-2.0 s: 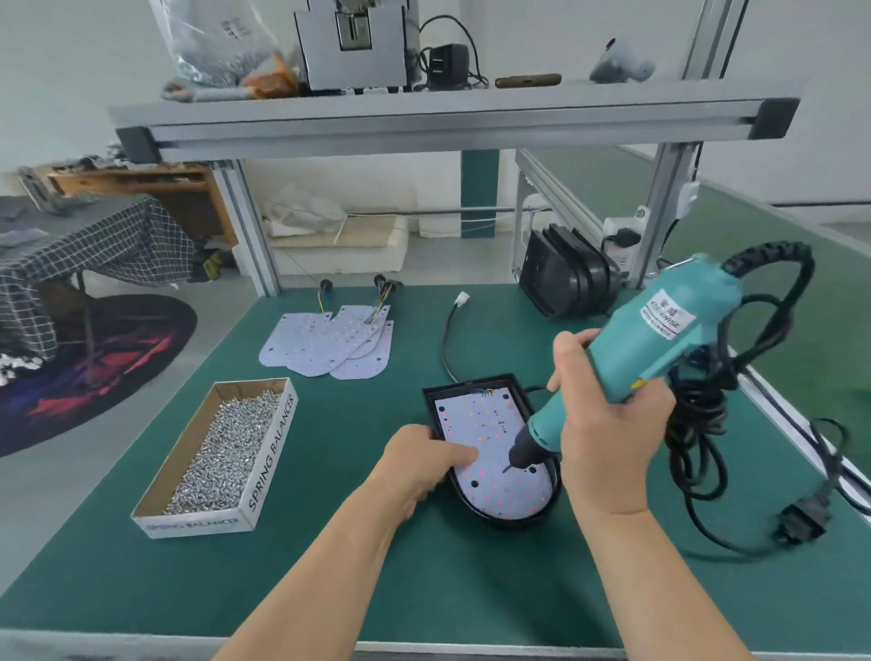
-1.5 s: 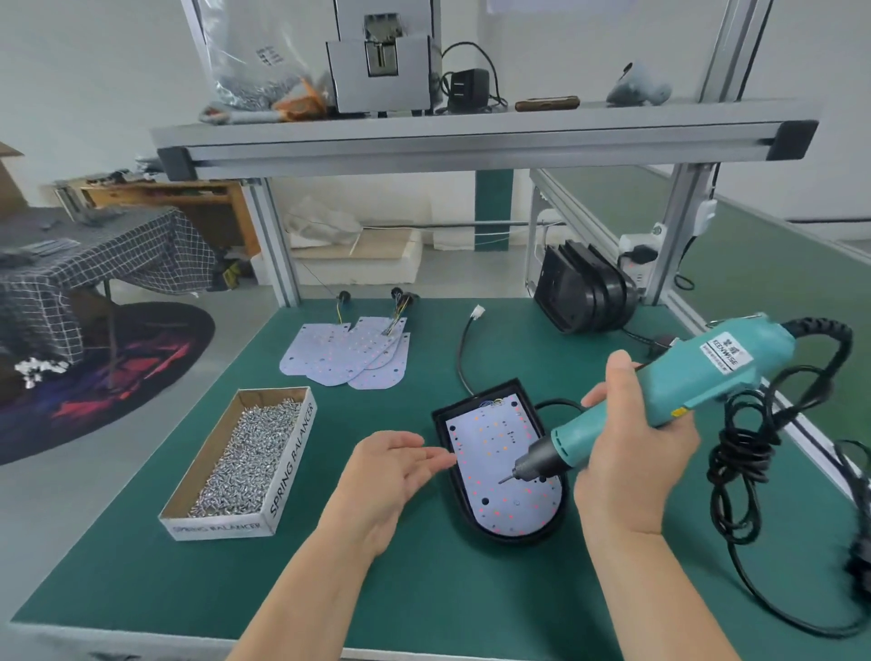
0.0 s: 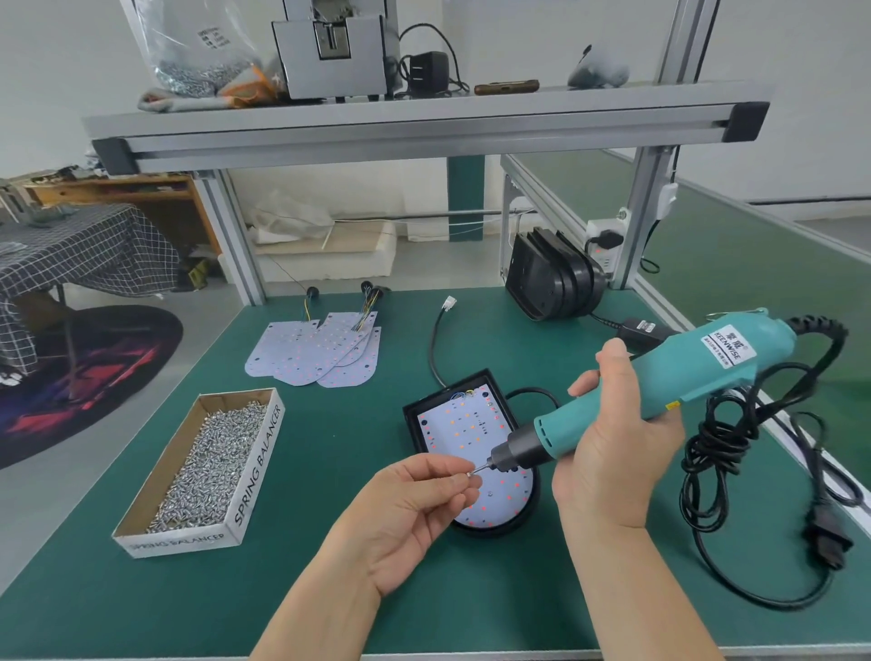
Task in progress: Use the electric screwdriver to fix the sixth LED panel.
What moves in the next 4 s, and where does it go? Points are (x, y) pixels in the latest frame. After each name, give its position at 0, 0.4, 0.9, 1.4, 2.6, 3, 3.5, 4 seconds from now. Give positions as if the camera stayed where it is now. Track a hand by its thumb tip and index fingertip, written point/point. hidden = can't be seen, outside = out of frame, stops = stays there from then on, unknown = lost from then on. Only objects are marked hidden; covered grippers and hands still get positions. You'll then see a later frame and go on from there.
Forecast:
teal electric screwdriver: (651, 384) (649, 384) (660, 372) (628, 325) (477, 301) (485, 303) (505, 312) (631, 348)
assembled lamp with white LED panel: (472, 450) (472, 450) (472, 450) (491, 448) (492, 463) stops
small silver screw: (472, 473) (476, 472) (478, 456) (480, 424) hidden hidden hidden hidden
left hand: (468, 489)/(471, 472) (473, 489)/(471, 473) (474, 476)/(459, 430) (469, 437)/(428, 437) (476, 439)/(456, 425) (475, 439)/(458, 424) (476, 439)/(460, 418) (457, 437)/(462, 431)
right hand: (609, 341)/(608, 368) (611, 341)/(609, 364) (627, 331)/(633, 353) (590, 290)/(585, 312) (442, 296)/(454, 314) (451, 303)/(475, 329) (470, 302)/(477, 321) (594, 320)/(617, 335)

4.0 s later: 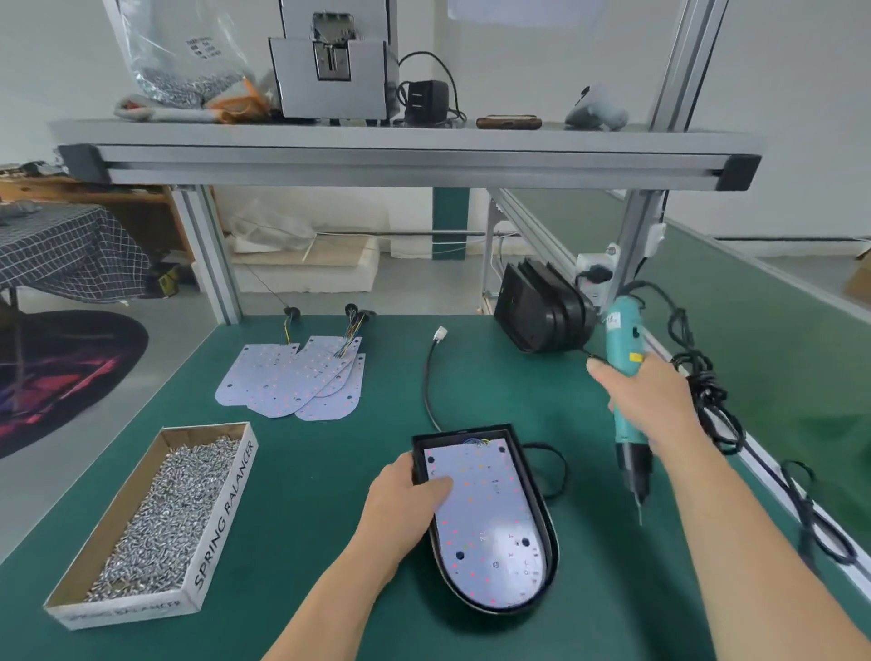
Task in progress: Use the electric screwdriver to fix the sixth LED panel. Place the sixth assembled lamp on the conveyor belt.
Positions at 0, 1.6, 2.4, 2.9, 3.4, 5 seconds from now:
teal electric screwdriver: (627, 393) (630, 436) stops
assembled lamp with white LED panel: (486, 515) (460, 475) (492, 440) hidden hidden hidden
left hand: (447, 484)/(452, 476) (401, 455)/(401, 480) (394, 445)/(410, 474) unknown
right hand: (590, 360)/(612, 377) (472, 431)/(469, 444) (499, 454)/(509, 422) unknown

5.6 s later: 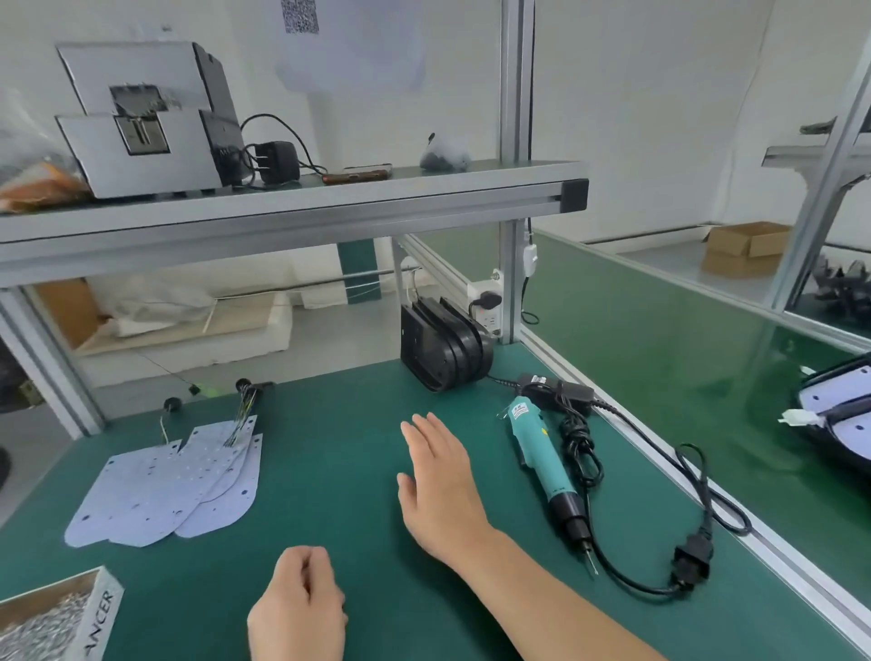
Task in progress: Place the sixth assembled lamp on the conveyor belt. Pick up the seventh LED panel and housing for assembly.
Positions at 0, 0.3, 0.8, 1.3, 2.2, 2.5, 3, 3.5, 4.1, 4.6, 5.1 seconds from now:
black plastic lamp housing: (425, 349) (425, 349) (422, 340) (416, 355) (391, 463) (389, 465) (387, 462) (386, 460) (376, 534) (376, 554) (376, 554)
white LED panel with black cable: (166, 493) (166, 493) (166, 493) (166, 493) (166, 493) (166, 493) (172, 487) (192, 559) outside outside (285, 597)
left hand: (316, 554)/(332, 563) (337, 544)/(349, 553) (455, 363)/(436, 357) (460, 359)/(445, 370) (331, 419)/(306, 455) (240, 412)/(230, 426) (245, 403)/(242, 414) (241, 394)/(240, 411) (219, 440)/(219, 474) (246, 467)/(248, 509) (307, 546)/(249, 510)
right hand: (405, 465)/(408, 415) (407, 476)/(403, 451) (399, 497)/(386, 477) (369, 569)/(369, 523) (417, 460)/(429, 433) (416, 461)/(425, 438) (418, 458)/(426, 434) (421, 457)/(429, 435) (421, 519)/(423, 491) (438, 485)/(413, 486) (456, 408)/(429, 427)

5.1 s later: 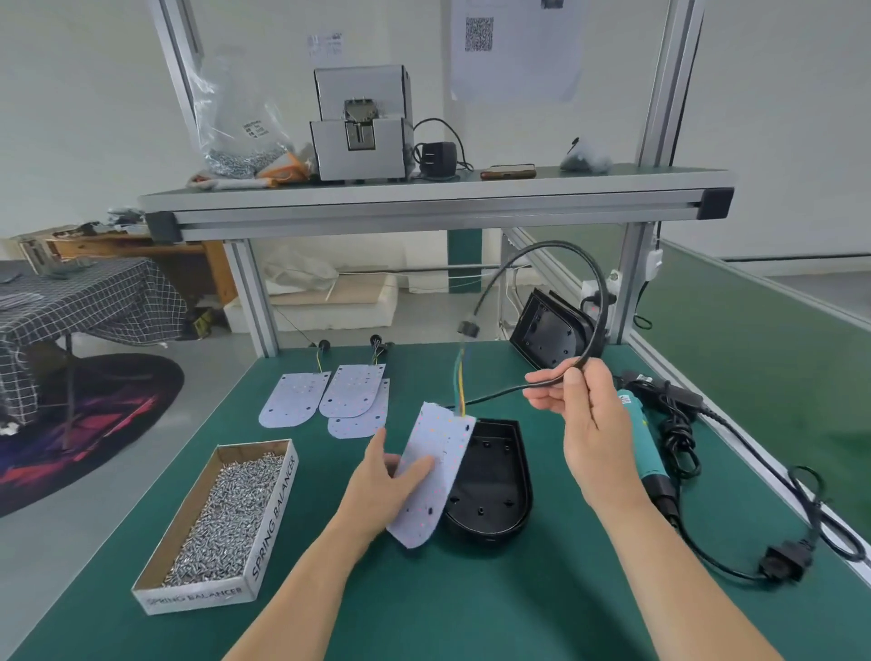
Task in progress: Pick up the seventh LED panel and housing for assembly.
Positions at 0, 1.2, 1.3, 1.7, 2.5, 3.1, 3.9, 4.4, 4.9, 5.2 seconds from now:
black plastic lamp housing: (487, 477) (491, 431) (488, 426) (493, 436) (480, 427) (452, 446) (464, 463) (465, 450) (463, 443) (469, 441)
white LED panel with black cable: (430, 473) (482, 458) (480, 454) (475, 459) (427, 427) (389, 447) (406, 466) (411, 462) (418, 464) (426, 458)
left hand: (432, 458)/(387, 426) (449, 453)/(460, 440) (446, 450)/(457, 434) (439, 451)/(452, 429) (401, 415)/(420, 386) (361, 430)/(382, 398) (378, 446)/(405, 423) (382, 445)/(407, 422) (384, 450)/(405, 432) (396, 443)/(414, 427)
right hand: (574, 371)/(551, 379) (595, 273)/(574, 295) (593, 271)/(573, 296) (612, 257)/(587, 278) (518, 378)/(495, 333) (549, 395)/(517, 387) (470, 300)/(463, 306) (461, 375)/(469, 369) (471, 385)/(471, 383) (465, 381)/(469, 345)

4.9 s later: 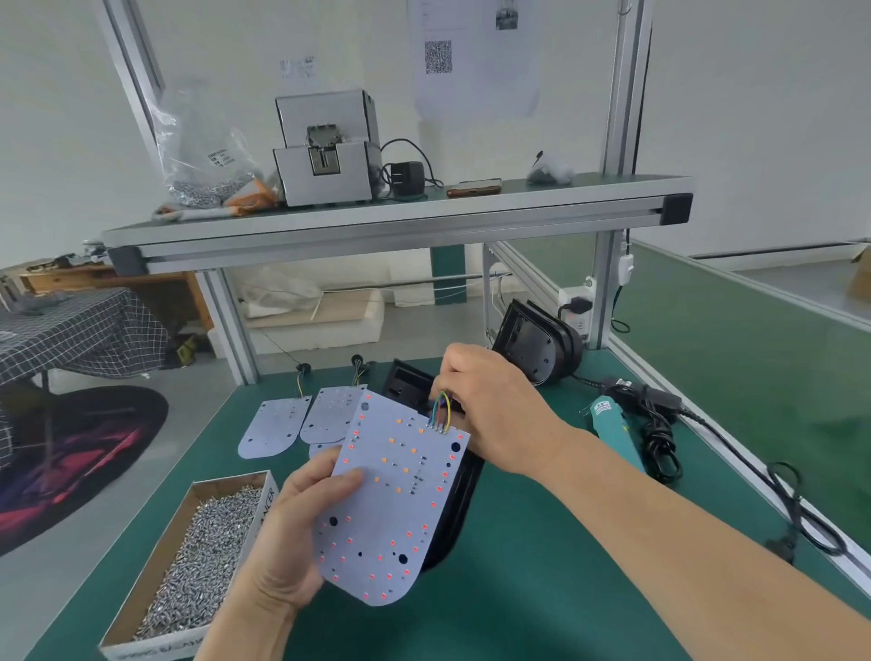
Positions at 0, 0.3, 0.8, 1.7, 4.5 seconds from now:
black plastic lamp housing: (438, 466) (442, 464) (451, 467) (461, 490) (446, 537)
white LED panel with black cable: (389, 493) (396, 487) (410, 501) (408, 505) (443, 533)
left hand: (357, 480)/(380, 459) (367, 472)/(387, 453) (389, 481)/(411, 454) (389, 489)/(411, 467) (437, 507)/(417, 462)
right hand: (444, 405)/(445, 403) (438, 402)/(441, 365) (448, 413)/(457, 402) (461, 422)/(465, 421) (481, 507)/(453, 499)

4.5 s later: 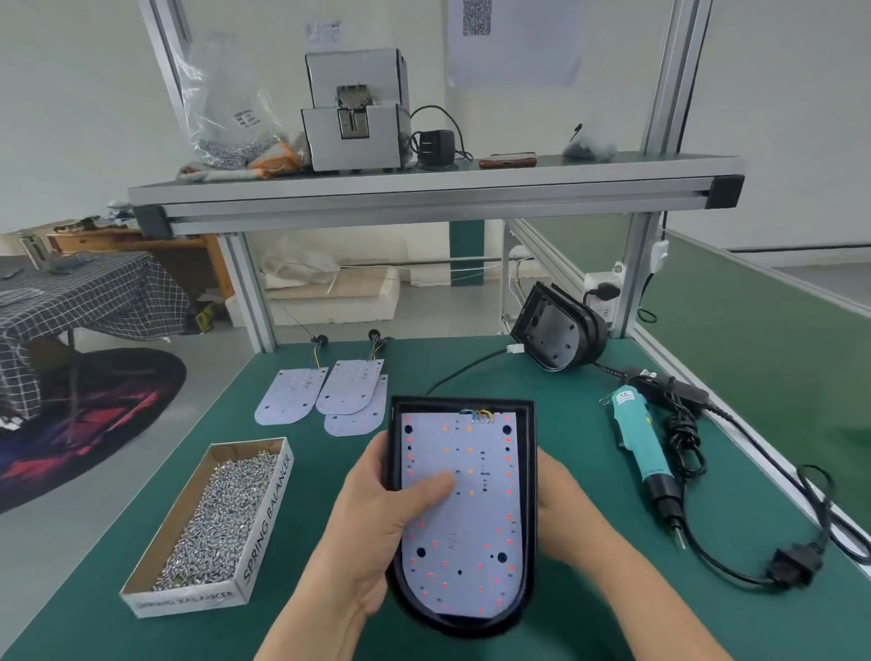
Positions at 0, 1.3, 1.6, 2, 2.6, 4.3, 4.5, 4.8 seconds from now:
black plastic lamp housing: (463, 515) (429, 514) (406, 502) (397, 506) (425, 503) hidden hidden hidden
white LED panel with black cable: (460, 511) (447, 533) hidden hidden hidden hidden hidden hidden
left hand: (457, 485)/(437, 439) (415, 484)/(417, 456) (379, 490)/(375, 455) (322, 436)/(369, 392) (425, 440)/(423, 439) unknown
right hand: (498, 488)/(471, 478) (473, 471)/(428, 425) (457, 450)/(457, 451) (447, 435)/(499, 456) (442, 437)/(467, 461) (467, 413)/(454, 404) (459, 427)/(456, 409) (458, 417)/(451, 409)

